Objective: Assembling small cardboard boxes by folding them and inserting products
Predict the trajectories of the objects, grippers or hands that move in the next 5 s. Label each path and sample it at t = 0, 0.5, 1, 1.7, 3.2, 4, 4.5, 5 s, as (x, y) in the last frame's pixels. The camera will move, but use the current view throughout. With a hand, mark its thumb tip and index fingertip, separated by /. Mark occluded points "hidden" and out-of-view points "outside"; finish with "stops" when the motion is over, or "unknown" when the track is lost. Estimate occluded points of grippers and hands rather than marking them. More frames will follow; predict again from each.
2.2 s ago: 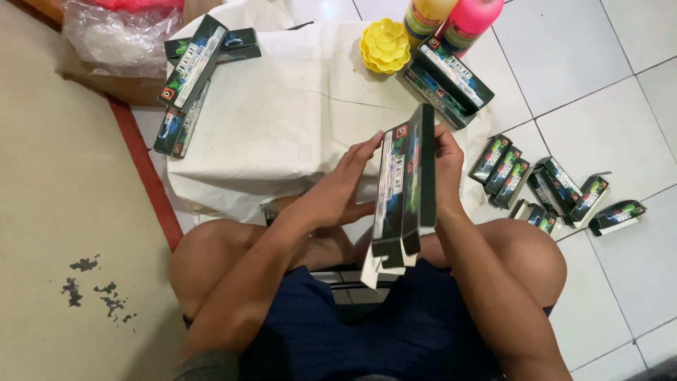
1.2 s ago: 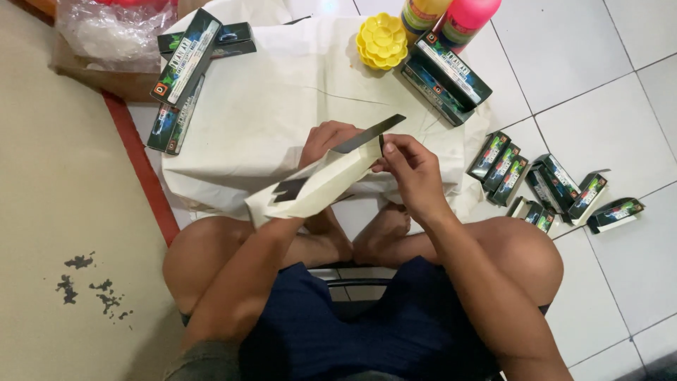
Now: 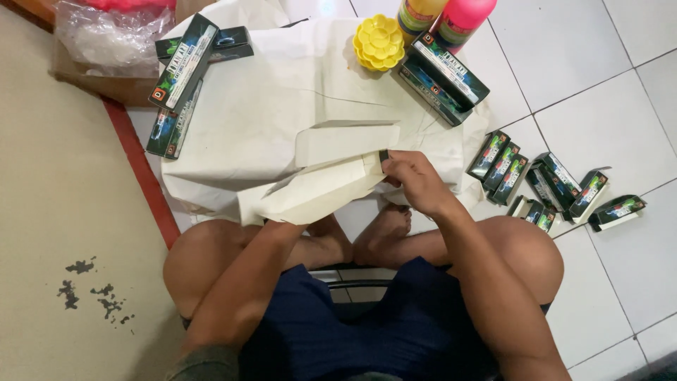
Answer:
dark green printed cardboard box: (326, 180) (336, 195) (343, 197) (337, 189) (359, 196) (356, 176) (359, 173) (364, 176)
left hand: (349, 161)/(352, 140) (359, 154)/(363, 144) (361, 151)/(367, 145) (363, 153)/(365, 145) (352, 150)/(344, 135) (335, 140)/(349, 133) (356, 153)/(362, 134) (357, 158)/(364, 139)
right hand: (386, 164)/(389, 183) (388, 160)/(388, 179) (383, 166)/(398, 182) (384, 154)/(397, 174) (377, 151)/(379, 140) (380, 162)/(378, 152) (376, 165)/(372, 160) (381, 160)/(376, 153)

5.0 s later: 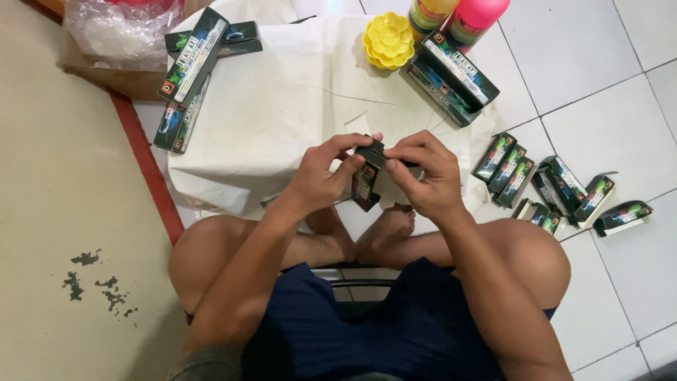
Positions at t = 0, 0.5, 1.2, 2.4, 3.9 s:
dark green printed cardboard box: (372, 174) (373, 184) (364, 203) (354, 186) (347, 191)
left hand: (366, 156)/(374, 136) (359, 151)/(370, 142) (369, 153)/(368, 136) (374, 172)/(375, 132) (378, 170)/(380, 142)
right hand: (389, 158)/(385, 151) (380, 168)/(381, 156) (380, 164)/(385, 144) (380, 152)/(380, 141) (387, 157)/(394, 170)

